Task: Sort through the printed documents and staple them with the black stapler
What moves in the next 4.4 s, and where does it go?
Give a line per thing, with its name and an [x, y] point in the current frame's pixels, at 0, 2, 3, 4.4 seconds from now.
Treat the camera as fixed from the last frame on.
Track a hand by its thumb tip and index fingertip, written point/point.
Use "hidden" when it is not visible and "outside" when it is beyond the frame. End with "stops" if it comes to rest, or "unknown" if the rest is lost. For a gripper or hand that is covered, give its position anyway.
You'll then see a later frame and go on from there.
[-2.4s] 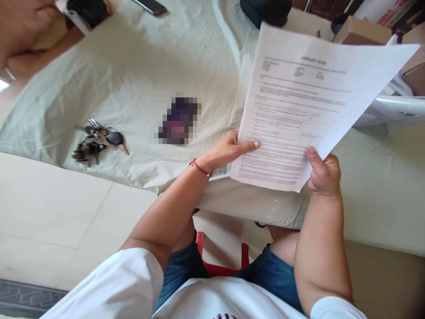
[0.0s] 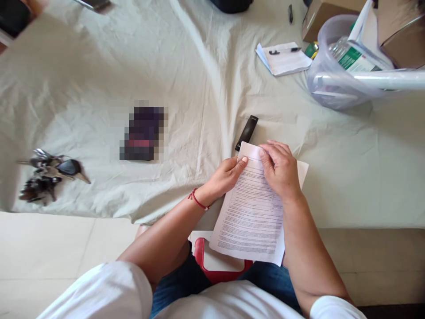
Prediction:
printed document set: [256, 206] hidden hidden [247, 212]
right hand: [262, 150]/[255, 149] [258, 131]/[257, 133] [234, 130]/[231, 119] [238, 126]/[233, 122]

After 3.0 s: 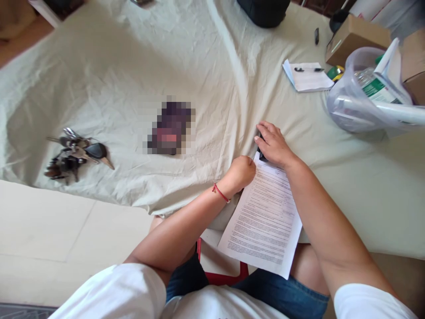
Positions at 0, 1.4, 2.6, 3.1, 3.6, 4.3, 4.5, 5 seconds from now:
printed document set: hidden [261, 218] [266, 186] [268, 185] [276, 180] [279, 179] [279, 179] [280, 186]
black stapler: [263, 146] [262, 144] [271, 129] stops
right hand: [255, 137]/[252, 126] [259, 133]/[253, 129] [299, 156]/[295, 155] [297, 161]/[298, 158] [299, 166]/[308, 165] [306, 164]/[310, 163] [305, 163]/[308, 163] [298, 176]/[304, 169]

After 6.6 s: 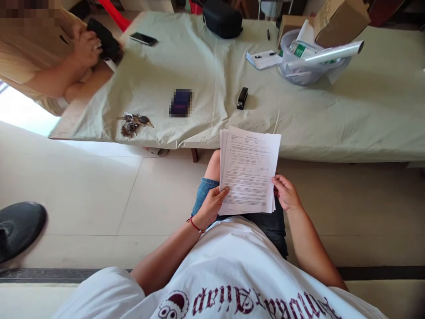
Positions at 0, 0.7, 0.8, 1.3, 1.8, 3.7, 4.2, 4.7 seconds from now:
printed document set: [251, 171] [249, 173] [247, 173] [247, 170] [246, 167] [282, 156] stops
stack of printed papers: [247, 173] [245, 175] [243, 174] [236, 172] [236, 170] [238, 172] stops
left hand: [232, 186]/[235, 189] [225, 184]/[227, 183] [223, 183]/[226, 182] [220, 182]/[225, 181] [220, 184]/[221, 182] stops
right hand: [270, 177]/[269, 178] [261, 180]/[260, 176] [260, 180]/[259, 176] [263, 176]/[266, 177] [263, 174]/[267, 176] [280, 175]/[281, 176] stops

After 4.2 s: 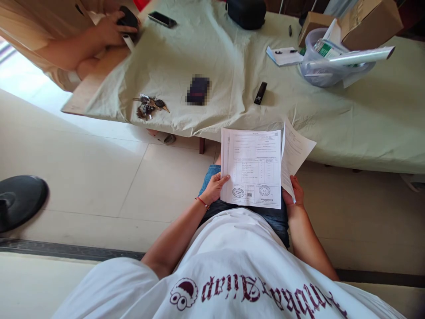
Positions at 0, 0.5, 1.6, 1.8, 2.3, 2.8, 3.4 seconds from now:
printed document set: [294, 156] [295, 154] [263, 165] [263, 167] [264, 167] [274, 163] [275, 161]
stack of printed papers: [251, 168] [250, 168] [239, 168] [236, 168] [235, 167] [239, 167] [240, 166]
right hand: [289, 175]/[291, 178] [290, 176]/[291, 176] [283, 174]/[283, 173] [281, 173]/[279, 172] [275, 174]/[275, 172] [282, 174]/[282, 171] [284, 174]/[285, 171]

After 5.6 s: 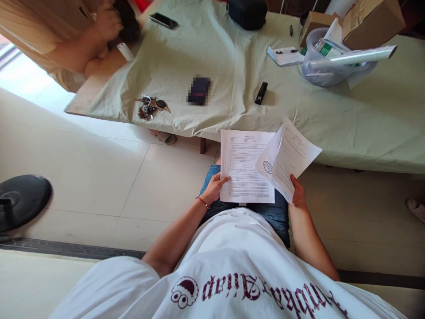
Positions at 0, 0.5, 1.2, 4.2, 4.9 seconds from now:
printed document set: [292, 158] [291, 158] [265, 169] [293, 161] [268, 166]
stack of printed papers: [247, 167] [247, 167] [235, 166] [246, 168] [237, 168]
right hand: [290, 174]/[288, 173] [290, 174]/[288, 172] [278, 175]/[279, 171] [290, 176]/[290, 176] [279, 175]/[279, 171]

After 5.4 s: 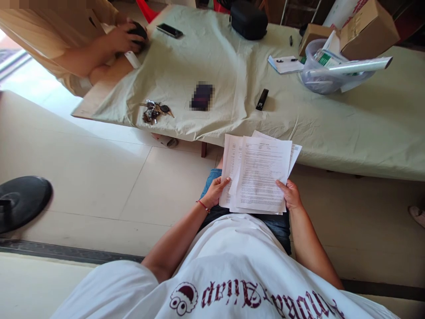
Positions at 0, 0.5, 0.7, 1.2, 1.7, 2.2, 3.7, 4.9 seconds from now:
printed document set: [264, 174] [276, 167] [276, 167] [275, 166] [277, 167] [258, 173] [261, 175] [265, 173]

